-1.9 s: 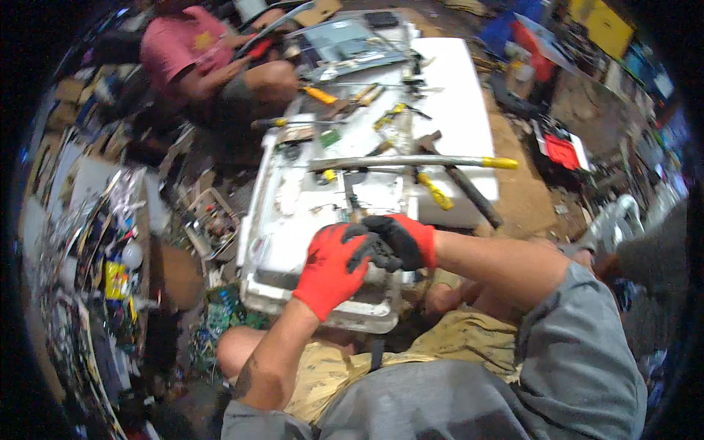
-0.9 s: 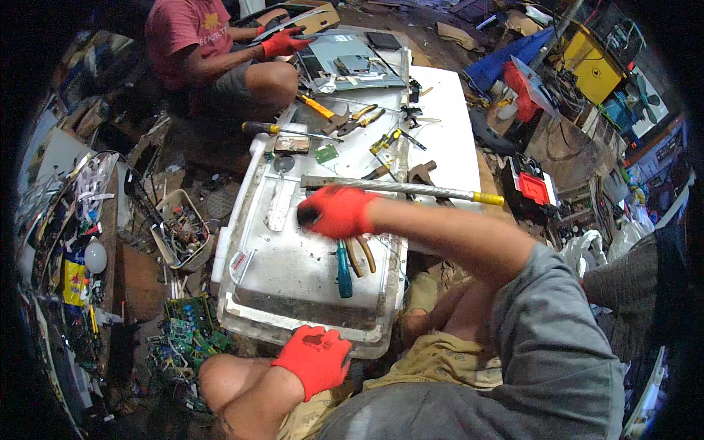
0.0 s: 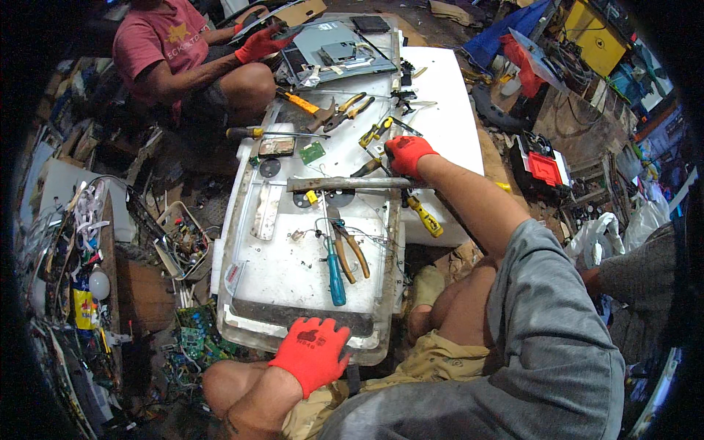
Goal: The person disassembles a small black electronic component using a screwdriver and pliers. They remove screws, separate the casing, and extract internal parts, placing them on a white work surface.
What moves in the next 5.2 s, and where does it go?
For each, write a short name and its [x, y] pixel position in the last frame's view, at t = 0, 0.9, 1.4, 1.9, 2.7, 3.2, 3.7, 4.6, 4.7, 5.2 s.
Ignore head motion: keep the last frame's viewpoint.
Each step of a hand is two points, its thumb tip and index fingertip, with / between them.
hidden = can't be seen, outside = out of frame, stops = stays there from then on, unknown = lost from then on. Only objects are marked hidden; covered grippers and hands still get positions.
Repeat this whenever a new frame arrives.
small green circuit board: [311, 152] [311, 152] [311, 152] [311, 152] [311, 152] [311, 152] [312, 181] [318, 263] [311, 261] [305, 257]
left hand: [347, 356]/[342, 335] [355, 341]/[349, 321] [356, 351]/[351, 327] [352, 349]/[344, 323] [350, 349]/[342, 323] [342, 326]/[331, 298] [344, 332]/[335, 308] [291, 294]/[295, 279] [282, 292]/[290, 280] [275, 286]/[286, 278]
right hand: [394, 161]/[391, 152] [191, 242]/[194, 222] [369, 301]/[361, 283] [368, 293]/[358, 271] [369, 294]/[361, 273] [354, 196]/[340, 178] [329, 155]/[320, 148] [345, 285]/[318, 264] [343, 279]/[317, 259] [341, 256]/[323, 256]

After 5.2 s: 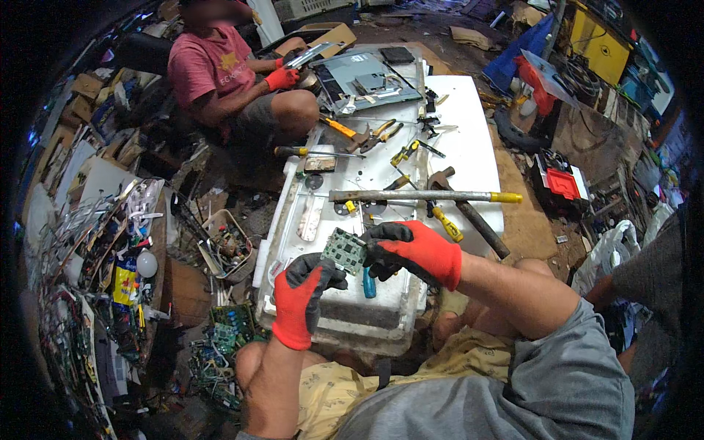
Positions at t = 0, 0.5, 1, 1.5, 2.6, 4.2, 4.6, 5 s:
small green circuit board: [345, 251] [359, 255] [365, 247] [227, 279] hidden hidden hidden hidden
left hand: [321, 265]/[330, 262] [336, 270]/[342, 263] [354, 266]/[349, 257] [213, 302]/[215, 294] [89, 331]/[77, 332] [358, 308]/[356, 289] [351, 313]/[346, 289] [346, 294]/[342, 275]
right hand: [376, 243]/[362, 245] [378, 241]/[367, 253] [385, 247]/[380, 247] [390, 275]/[374, 266] [378, 308]/[369, 294] [419, 152]/[411, 141] [426, 143]/[421, 133] [447, 129]/[441, 122]

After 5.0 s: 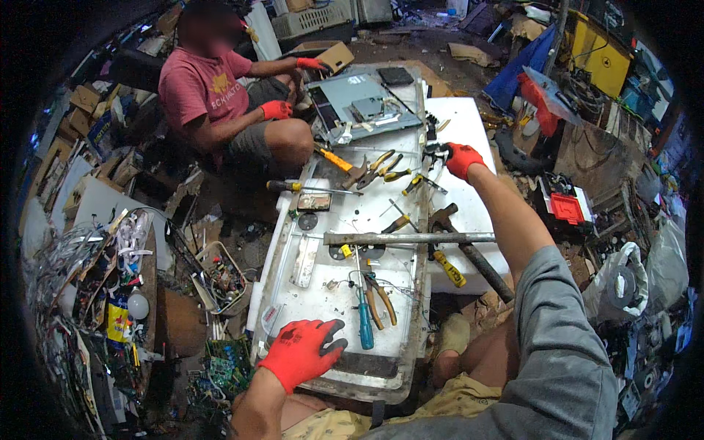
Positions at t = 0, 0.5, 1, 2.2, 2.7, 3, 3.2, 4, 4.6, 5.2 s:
small translucent strip: hidden hidden hidden [348, 322] [354, 321] [303, 312] [273, 333] [274, 334] [288, 346] hidden
left hand: [342, 348]/[339, 327] [341, 328]/[324, 290] [368, 352]/[343, 304] [351, 349]/[343, 330] [351, 348]/[343, 330] [313, 330]/[289, 309] [293, 327]/[282, 317] [293, 328]/[287, 321] [312, 341]/[302, 337] [319, 391]/[322, 356]
right hand: [451, 159]/[445, 150] [415, 208]/[404, 202] [373, 312]/[359, 294] [368, 334]/[351, 325] [370, 335]/[351, 322] [390, 290]/[370, 279] [403, 255]/[386, 248] [393, 300]/[384, 292] [393, 277]/[386, 268] [354, 155]/[350, 147]

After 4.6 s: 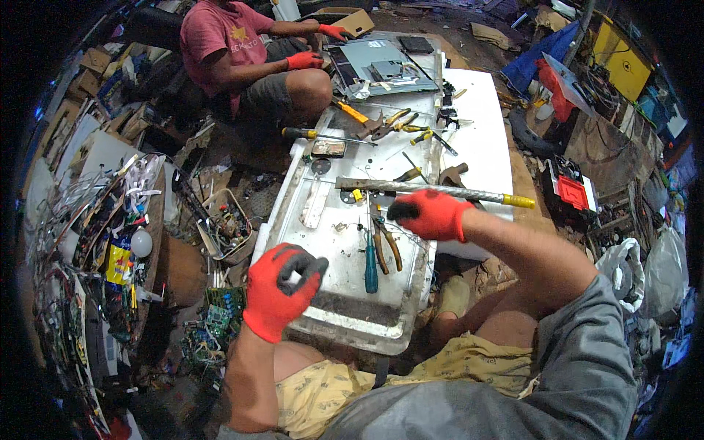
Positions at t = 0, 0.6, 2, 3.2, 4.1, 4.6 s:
left hand: [320, 270]/[310, 266] [322, 327]/[329, 288] [302, 309]/[311, 269] [323, 253]/[319, 243] outside unknown
right hand: [402, 221]/[396, 212] [369, 112]/[365, 105] [379, 105]/[376, 101] [385, 166]/[373, 149] [395, 284]/[376, 277] [392, 294]/[380, 285]

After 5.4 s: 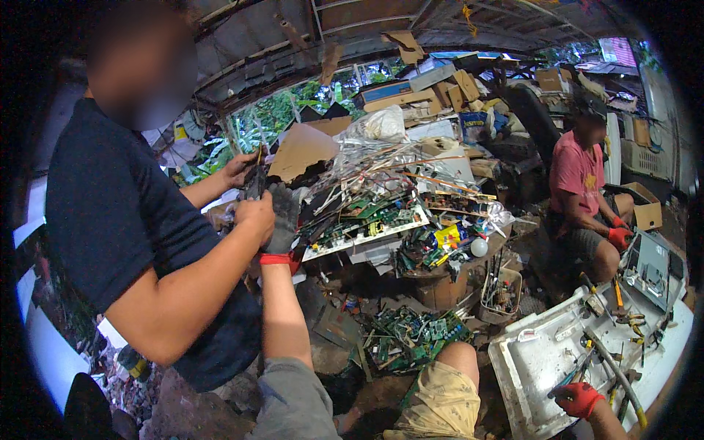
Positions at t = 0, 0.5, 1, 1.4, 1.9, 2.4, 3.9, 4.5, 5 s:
black walkie-talkie: [256, 184] [267, 192] [352, 242] [524, 341] [552, 379] [556, 381] [534, 400] [537, 404] [514, 352]
thin brass-colored antenna: [261, 156] [273, 170] [340, 196] [531, 286] [568, 328] [576, 330] [557, 385] [563, 386] [570, 385]
left hand: [256, 192]/[267, 187] [270, 200]/[275, 194] [333, 230]/[362, 230] [508, 340]/[530, 327] [548, 388]/[559, 377] [554, 389]/[564, 370] [517, 412]/[536, 385] [518, 416]/[542, 389] [498, 367]/[512, 343]
right hand: [559, 403]/[555, 397] [558, 407]/[557, 399] [558, 407]/[558, 397] [540, 413]/[564, 369] [528, 419]/[563, 385] [536, 417]/[560, 390] [544, 411]/[548, 398] [554, 404]/[548, 407] [576, 412]/[574, 410]

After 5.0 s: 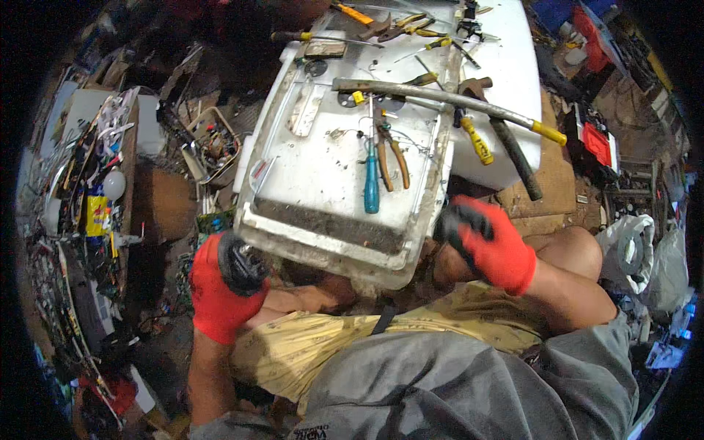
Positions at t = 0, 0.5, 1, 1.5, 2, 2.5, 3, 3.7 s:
black walkie-talkie: [244, 267] [298, 248] [316, 250] [286, 265] [268, 239] [337, 247] [356, 242] [357, 245]
thin brass-colored antenna: [387, 251] [394, 245] [374, 236] hidden hidden hidden hidden hidden
left hand: [264, 278]/[238, 240] [304, 243]/[313, 199] [318, 258]/[326, 208] [223, 235]/[305, 194] [300, 242]/[258, 203] [334, 254]/[320, 203] [356, 251]/[341, 194] [356, 253]/[344, 199]
right hand: [446, 232]/[437, 223] [403, 248]/[368, 220] [394, 256]/[369, 226] [373, 207]/[363, 213] [237, 150]/[238, 155] [371, 269]/[373, 250] [387, 263]/[385, 246] [388, 242]/[389, 236]

